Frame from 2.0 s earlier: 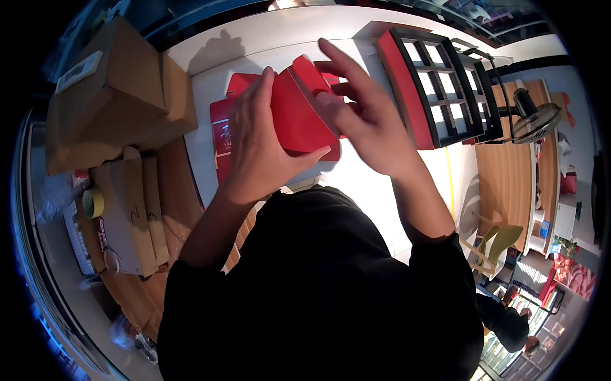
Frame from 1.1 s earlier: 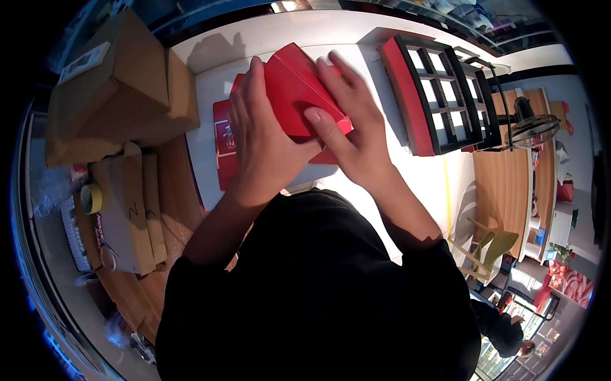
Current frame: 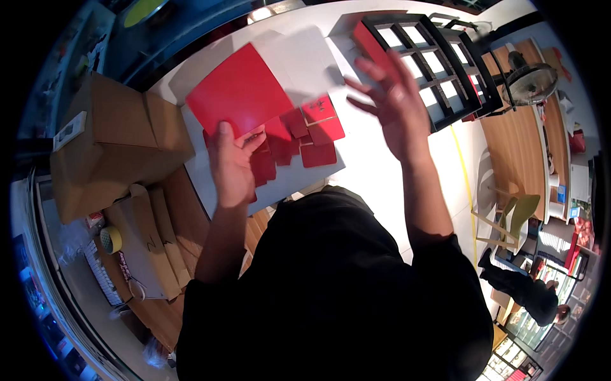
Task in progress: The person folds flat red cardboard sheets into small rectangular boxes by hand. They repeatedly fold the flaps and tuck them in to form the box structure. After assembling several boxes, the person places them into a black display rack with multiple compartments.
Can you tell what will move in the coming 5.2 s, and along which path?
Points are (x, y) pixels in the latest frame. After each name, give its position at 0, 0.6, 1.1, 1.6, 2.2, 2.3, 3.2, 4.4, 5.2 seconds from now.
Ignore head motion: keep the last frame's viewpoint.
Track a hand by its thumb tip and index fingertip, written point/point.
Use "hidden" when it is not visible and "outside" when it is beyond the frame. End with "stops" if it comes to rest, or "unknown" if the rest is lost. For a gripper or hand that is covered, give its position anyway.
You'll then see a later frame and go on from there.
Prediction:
red cardboard box: (241, 92) (310, 148) (304, 169) (297, 155) (285, 164) (286, 164) (289, 172) stops
left hand: (235, 126)/(240, 110) (273, 133)/(255, 94) (272, 123)/(272, 118) (296, 140)/(275, 117) (297, 160)/(269, 107) (291, 158)/(265, 109) (278, 154)/(260, 134) (286, 176)/(260, 139) (300, 192)/(274, 152)
right hand: (373, 103)/(376, 57) (327, 144)/(327, 94) (328, 162)/(322, 142) (318, 123)/(311, 112) (307, 143)/(279, 120) (306, 146)/(278, 117) (306, 158)/(301, 128) (308, 182)/(302, 116) (308, 192)/(288, 155)

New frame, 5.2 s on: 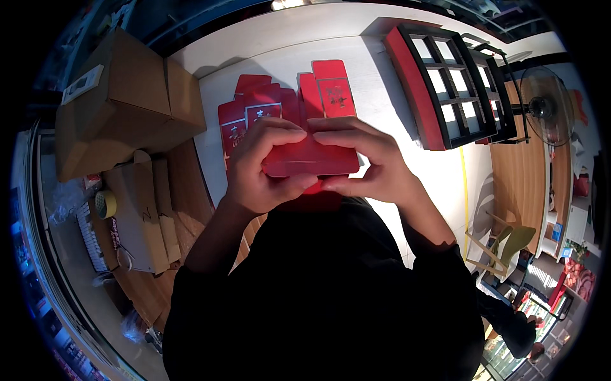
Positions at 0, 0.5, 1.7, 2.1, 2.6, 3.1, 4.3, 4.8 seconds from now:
red cardboard box: (311, 164) (312, 167) (304, 134) (301, 133) (313, 159) (347, 165) (465, 80) (462, 83)
left hand: (318, 180)/(300, 135) (318, 176)/(297, 136) (329, 165)/(269, 90) (325, 162)/(271, 86) (306, 138)/(306, 104) (312, 146)/(318, 124) (277, 151)/(272, 136) (301, 156)/(293, 146)
right hand: (326, 182)/(315, 141) (324, 179)/(313, 139) (323, 127)/(316, 96) (309, 135)/(301, 92) (329, 146)/(317, 110) (354, 146)/(347, 118) (462, 100)/(472, 85) (335, 131)/(357, 110)

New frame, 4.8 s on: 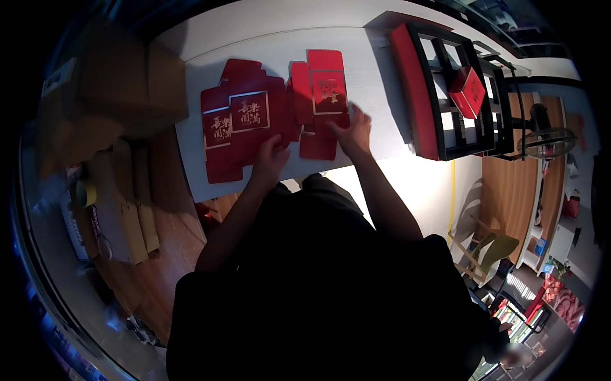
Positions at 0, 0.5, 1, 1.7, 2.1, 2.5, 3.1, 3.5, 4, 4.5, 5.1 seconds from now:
red cardboard box: (325, 97) (325, 97) (295, 81) (337, 154) (351, 222) (304, 244) (339, 241) (369, 348) (335, 361) (298, 341) (297, 353)
left hand: (286, 149)/(279, 138) (284, 136)/(284, 127) (312, 115)/(309, 92) (318, 116)/(305, 82) (325, 135)/(301, 125) (306, 129)/(291, 117) (309, 162)/(285, 98) (310, 189)/(295, 136) (298, 187)/(292, 148) (290, 183)/(285, 138) (290, 187)/(289, 141)
right hand: (325, 125)/(351, 105) (337, 108)/(362, 89) (309, 156)/(315, 120) (336, 151)/(329, 109) (371, 182)/(295, 143) (328, 193)/(276, 147) (335, 179)/(366, 90) (339, 193)/(363, 147) (344, 186)/(364, 125) (336, 187)/(328, 126) (326, 211)/(319, 168)

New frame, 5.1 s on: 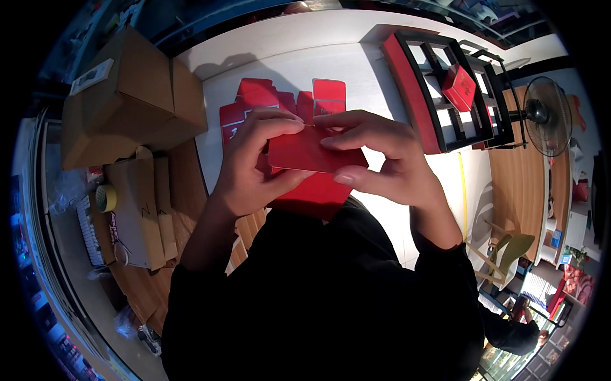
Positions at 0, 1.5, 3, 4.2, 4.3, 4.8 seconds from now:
red cardboard box: (313, 170) (303, 145) (302, 150) (315, 120) (289, 105) (339, 124)
left hand: (305, 170)/(302, 123) (299, 136)/(280, 79) (293, 138)/(297, 90) (294, 137)/(262, 65) (247, 116)/(232, 65) (282, 132)/(254, 88)
right hand: (336, 180)/(327, 142) (333, 94)/(319, 77) (331, 144)/(303, 108) (352, 160)/(372, 75) (377, 148)/(419, 63) (366, 131)/(432, 68)

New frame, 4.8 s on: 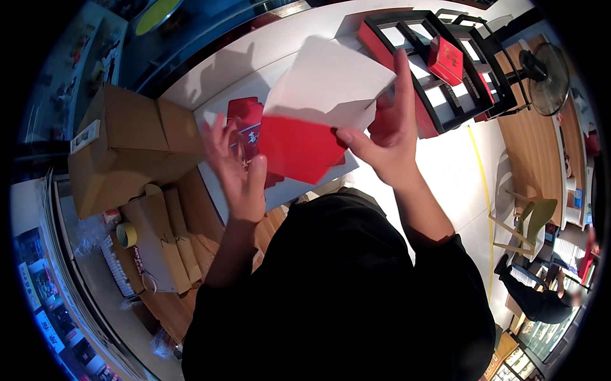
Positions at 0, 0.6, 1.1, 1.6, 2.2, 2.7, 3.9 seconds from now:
red cardboard box: (305, 138) (303, 167) (300, 181) (287, 176) (292, 184) (292, 184) (291, 177)
left hand: (259, 156)/(226, 118) (290, 168)/(250, 129) (292, 170)/(282, 145) (290, 171)/(253, 124) (300, 181)/(261, 115) (287, 170)/(250, 123) (284, 173)/(242, 117)
right hand: (335, 138)/(394, 52) (317, 173)/(325, 116) (334, 133)/(339, 60) (308, 160)/(294, 139) (315, 162)/(291, 124) (319, 174)/(324, 85) (319, 171)/(328, 92)

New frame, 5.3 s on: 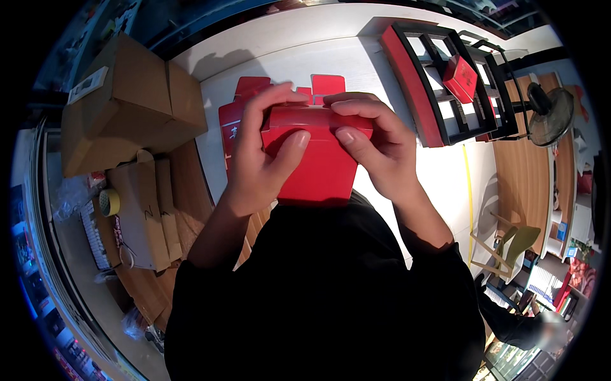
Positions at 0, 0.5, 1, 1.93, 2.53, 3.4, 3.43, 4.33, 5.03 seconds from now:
red cardboard box: (318, 157) (316, 161) (308, 169) (367, 155) (368, 152) (479, 75) (481, 72) (469, 57) (469, 57)
red cardboard box: (327, 88) (327, 88) (327, 88) (327, 88) (327, 88) (327, 88) (327, 88) (331, 93) (316, 97)
left hand: (309, 137)/(287, 86) (332, 173)/(301, 87) (326, 165)/(308, 92) (319, 142)/(316, 107) (319, 139)/(315, 108) (283, 129)/(282, 109) (281, 132)/(279, 114) (301, 152)/(296, 140) (311, 129)/(308, 108)
right hand: (338, 137)/(335, 107) (341, 133)/(321, 104) (332, 161)/(309, 119) (344, 155)/(344, 113) (345, 154)/(340, 126) (470, 87)/(468, 87) (467, 84)/(465, 84) (354, 108)/(355, 112) (349, 131)/(344, 115)

